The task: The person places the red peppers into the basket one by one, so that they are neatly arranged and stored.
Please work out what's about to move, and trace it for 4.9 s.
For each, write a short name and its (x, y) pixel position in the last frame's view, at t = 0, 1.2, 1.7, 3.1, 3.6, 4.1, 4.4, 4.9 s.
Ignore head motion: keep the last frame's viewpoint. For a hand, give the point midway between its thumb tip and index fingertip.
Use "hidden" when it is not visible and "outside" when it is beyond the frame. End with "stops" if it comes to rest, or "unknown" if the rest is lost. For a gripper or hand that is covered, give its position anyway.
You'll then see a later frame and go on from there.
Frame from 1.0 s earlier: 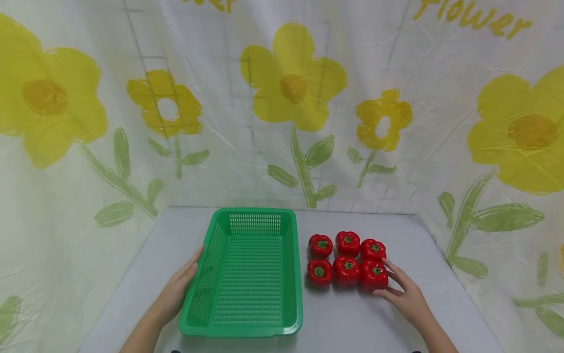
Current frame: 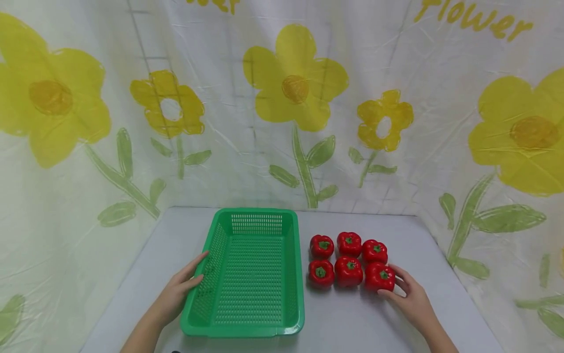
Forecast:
red bell pepper: (380, 277) (386, 267) (377, 261) (354, 243) (346, 236) (333, 231) (323, 230) (309, 224)
right hand: (379, 276) (389, 262) (378, 259) (358, 243) (346, 236) (333, 230) (323, 228) (310, 222)

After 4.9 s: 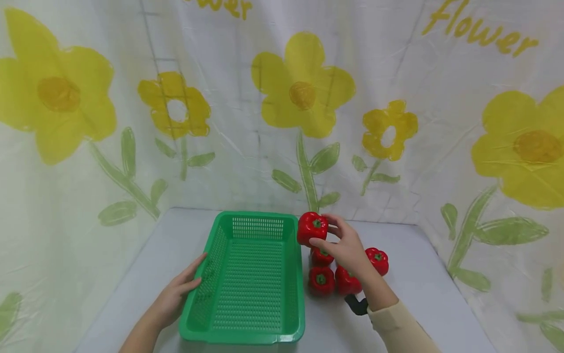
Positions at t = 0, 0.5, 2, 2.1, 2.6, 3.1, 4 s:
red bell pepper: (312, 228) (301, 223) (266, 214) (263, 214) (252, 216) (245, 221) (241, 236)
right hand: (313, 227) (301, 222) (266, 211) (262, 211) (251, 213) (244, 220) (239, 236)

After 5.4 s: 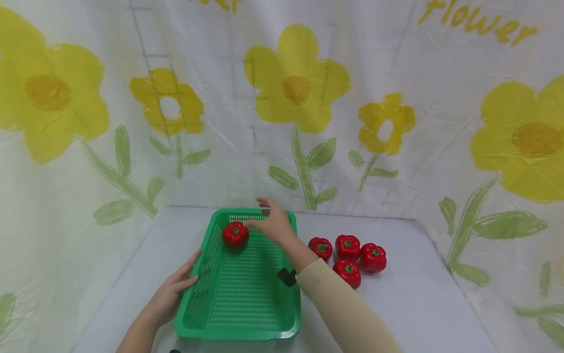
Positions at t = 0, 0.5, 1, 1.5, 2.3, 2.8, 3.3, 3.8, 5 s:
red bell pepper: (347, 274) (347, 274) (347, 274) (347, 274) (347, 274) (347, 274) (348, 275) (352, 269) (320, 240)
right hand: (246, 209) (259, 212) (281, 218) (311, 233) (345, 258) (344, 269) (349, 273) (353, 267) (322, 239)

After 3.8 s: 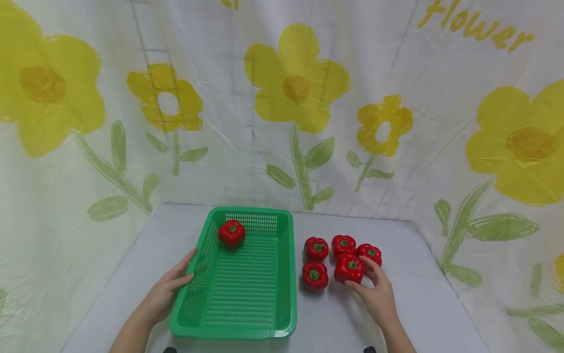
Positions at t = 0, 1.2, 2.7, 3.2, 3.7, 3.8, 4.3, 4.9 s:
red bell pepper: (348, 269) (317, 239) (258, 221) (253, 232) stops
right hand: (349, 266) (319, 238) (257, 218) (251, 230) (252, 233) (252, 234) (255, 232) (258, 222)

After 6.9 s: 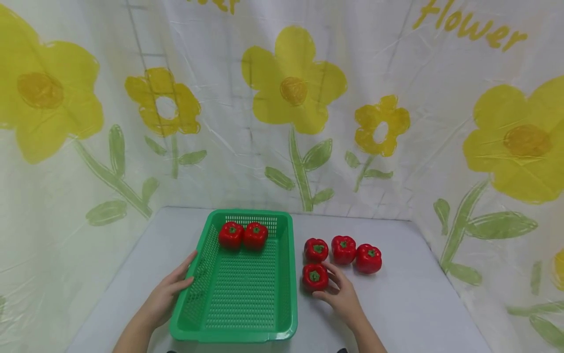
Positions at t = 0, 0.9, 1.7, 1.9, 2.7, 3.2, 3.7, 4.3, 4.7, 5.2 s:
red bell pepper: (316, 277) (317, 280) (318, 273) (319, 266) (301, 249) (282, 237) (264, 231) (243, 231) (231, 239) (226, 249)
right hand: (314, 275) (316, 277) (318, 269) (318, 263) (301, 246) (280, 235) (262, 228) (239, 228) (228, 240) (223, 248)

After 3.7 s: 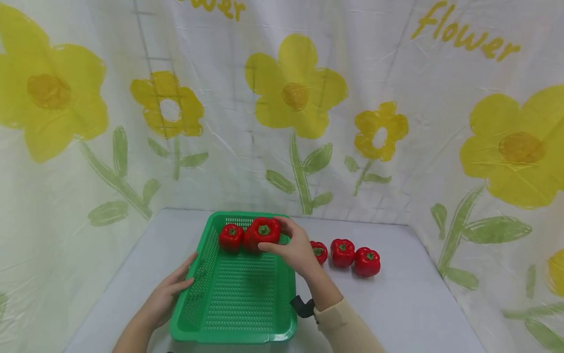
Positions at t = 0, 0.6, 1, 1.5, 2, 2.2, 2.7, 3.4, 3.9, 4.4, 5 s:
red bell pepper: (265, 232) (244, 232) (232, 240) (227, 250) (222, 260) stops
right hand: (263, 229) (240, 230) (229, 241) (224, 249) (220, 261) (220, 261) (220, 260) (233, 238) (261, 229) (296, 230) (326, 238)

